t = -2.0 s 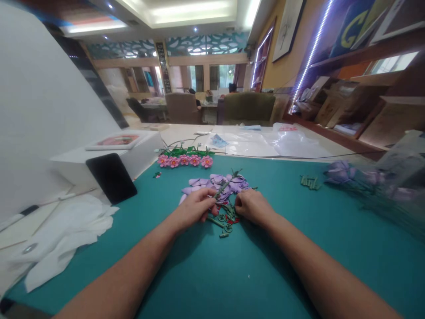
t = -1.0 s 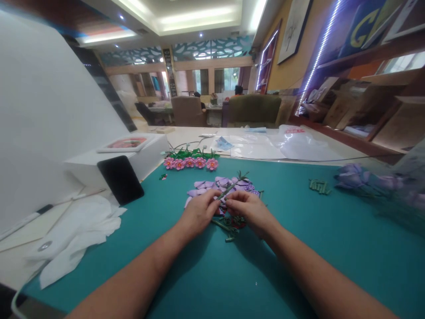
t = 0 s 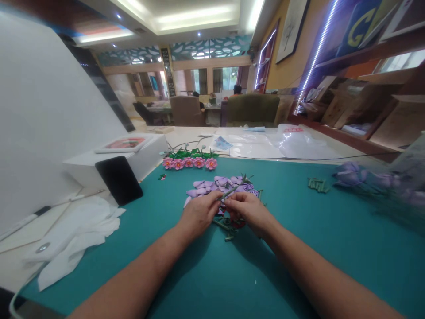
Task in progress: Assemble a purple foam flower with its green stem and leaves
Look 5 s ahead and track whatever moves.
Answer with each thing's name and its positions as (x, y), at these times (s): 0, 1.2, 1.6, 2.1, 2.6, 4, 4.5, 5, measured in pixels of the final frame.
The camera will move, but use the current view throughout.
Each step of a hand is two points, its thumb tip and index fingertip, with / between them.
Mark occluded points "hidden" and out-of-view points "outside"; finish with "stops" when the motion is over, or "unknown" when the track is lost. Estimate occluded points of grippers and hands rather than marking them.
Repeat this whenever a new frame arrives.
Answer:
right hand: (222, 202)/(228, 208) (222, 203)/(228, 207) (222, 203)/(230, 206) (220, 200)/(224, 203) (223, 198)/(223, 203) (226, 199)/(224, 205) (225, 199)/(223, 205) (237, 188)/(242, 199)

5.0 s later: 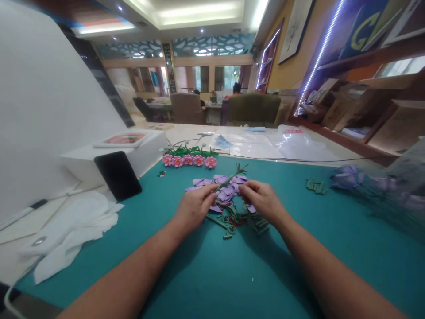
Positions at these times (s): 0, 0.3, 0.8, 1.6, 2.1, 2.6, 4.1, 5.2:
branched green flower stem: (221, 186) (221, 189) (222, 190) (223, 195) (221, 194) (221, 191) stops
left hand: (215, 194)/(221, 189) (215, 197)/(222, 194) (215, 197)/(219, 198) (217, 199)/(221, 198) (216, 200)/(221, 196) (215, 198)/(220, 197) (222, 201)/(225, 192) (221, 199)/(221, 190)
right hand: (237, 187)/(241, 198) (241, 188)/(245, 198) (251, 190)/(245, 191) (250, 205)/(248, 206) (245, 200)/(240, 201) (225, 201)/(228, 201) (223, 198)/(224, 197) (222, 195)/(224, 202)

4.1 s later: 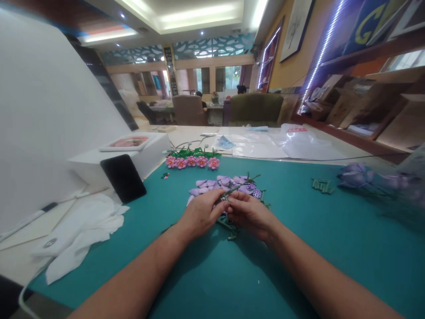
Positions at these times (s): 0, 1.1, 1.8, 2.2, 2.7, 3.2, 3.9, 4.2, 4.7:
branched green flower stem: (227, 193) (227, 192) (229, 191) (228, 191) (228, 192) (227, 191) (223, 183) (223, 184) (225, 189)
left hand: (226, 203)/(229, 193) (225, 201)/(224, 191) (224, 199)/(225, 191) (225, 199)/(226, 192) (224, 199)/(226, 195) (224, 198)/(227, 195) (219, 191)/(222, 187) (218, 191)/(222, 190) (220, 195)/(222, 203)
right hand: (227, 199)/(228, 198) (226, 196)/(228, 203) (226, 196)/(227, 202) (226, 196)/(228, 202) (225, 196)/(228, 202) (226, 196)/(228, 202) (235, 188)/(235, 192) (247, 185)/(250, 189) (248, 188)/(252, 196)

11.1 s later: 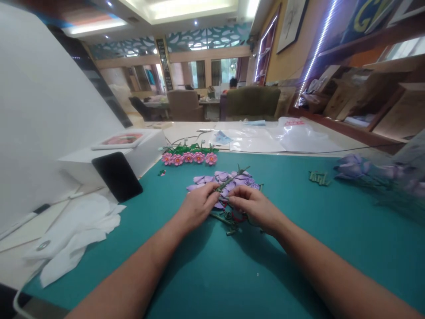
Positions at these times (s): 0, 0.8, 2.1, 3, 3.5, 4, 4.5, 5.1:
small green connector piece: (226, 199) (228, 193) (228, 194) (228, 195) (229, 191) stops
right hand: (226, 200)/(230, 200) (229, 194)/(232, 199) (228, 194)/(233, 201) (229, 194)/(232, 201) (232, 185)/(230, 195) (232, 183)/(230, 196) (230, 189)/(231, 197) (230, 189)/(230, 193)

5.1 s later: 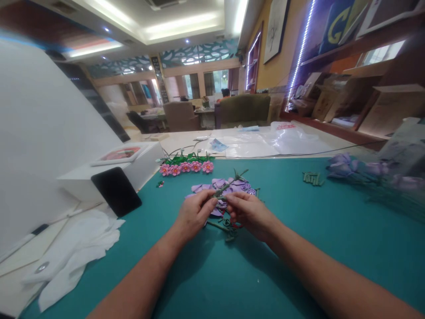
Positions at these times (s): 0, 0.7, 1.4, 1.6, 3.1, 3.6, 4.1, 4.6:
branched green flower stem: (220, 191) (216, 192) (218, 201) (218, 200) (221, 200) (218, 195) stops
left hand: (216, 200)/(219, 197) (217, 199)/(213, 201) (221, 206)/(213, 213) (219, 205)/(211, 212) (220, 208)/(219, 211) (220, 204)/(215, 206) (219, 199)/(213, 199) (219, 203)/(219, 206)

